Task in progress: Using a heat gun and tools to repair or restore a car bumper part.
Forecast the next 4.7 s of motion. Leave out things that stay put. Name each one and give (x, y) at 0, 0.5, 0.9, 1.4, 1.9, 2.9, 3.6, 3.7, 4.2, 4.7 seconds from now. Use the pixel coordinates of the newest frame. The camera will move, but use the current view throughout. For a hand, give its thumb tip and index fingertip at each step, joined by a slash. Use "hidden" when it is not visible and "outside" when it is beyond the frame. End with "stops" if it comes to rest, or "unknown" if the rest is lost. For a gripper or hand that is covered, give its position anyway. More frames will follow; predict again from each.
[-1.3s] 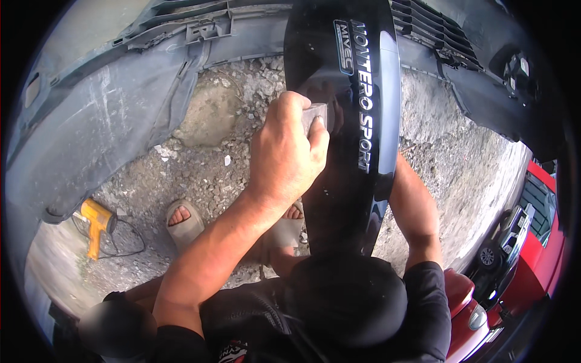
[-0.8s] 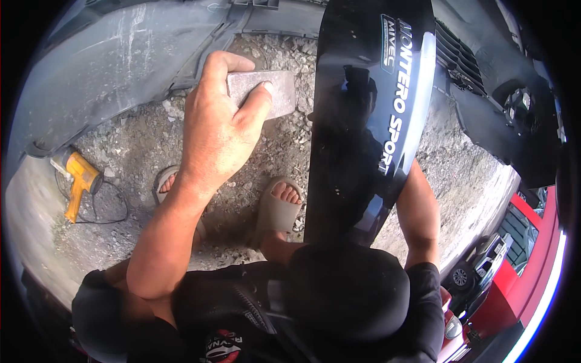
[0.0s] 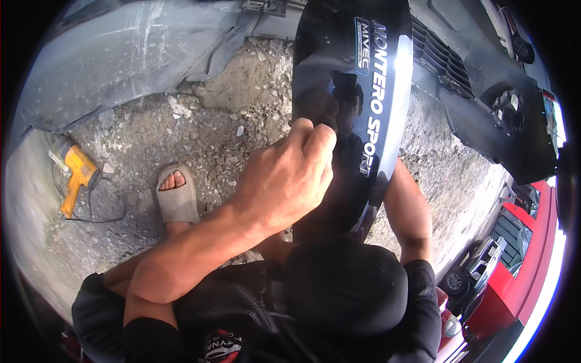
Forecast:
flat gray metal block: (301, 118) (319, 144) (258, 135) (282, 127) (295, 120) (286, 137) (309, 134) (313, 133) (235, 126) (254, 107)
left hand: (322, 158)/(324, 140) (311, 145)/(307, 127) (257, 131)/(250, 112) (283, 131)/(273, 112) (292, 129)/(283, 111) (280, 146)/(272, 125) (314, 143)/(312, 125) (300, 133)/(294, 116) (232, 127)/(229, 114) (250, 110)/(247, 99)

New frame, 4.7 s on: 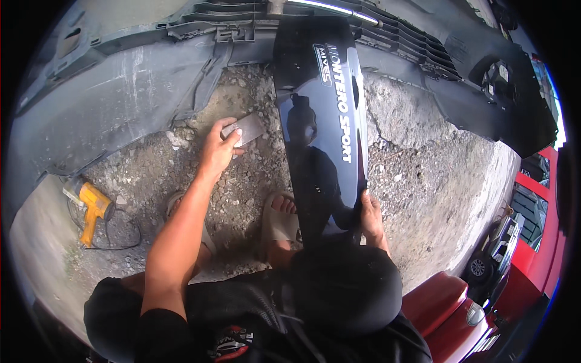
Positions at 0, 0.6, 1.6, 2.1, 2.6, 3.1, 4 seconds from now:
glossy black Montero Sport panel: (325, 145) (416, 140) (438, 149) (427, 141) (420, 143) (413, 143) (407, 137)
flat gray metal block: (243, 130) (258, 148) hidden hidden hidden hidden hidden
left hand: (242, 132)/(239, 122) (408, 98)/(407, 78) (478, 77)/(465, 86) (470, 75)/(453, 88) (455, 81)/(435, 79) (435, 74)/(420, 75) (388, 57)/(387, 78)
right hand: (365, 190)/(353, 200) (438, 193)/(417, 200) (451, 201)/(430, 207) (443, 196)/(424, 200) (441, 194)/(423, 201) (437, 192)/(419, 197) (445, 195)/(423, 193)

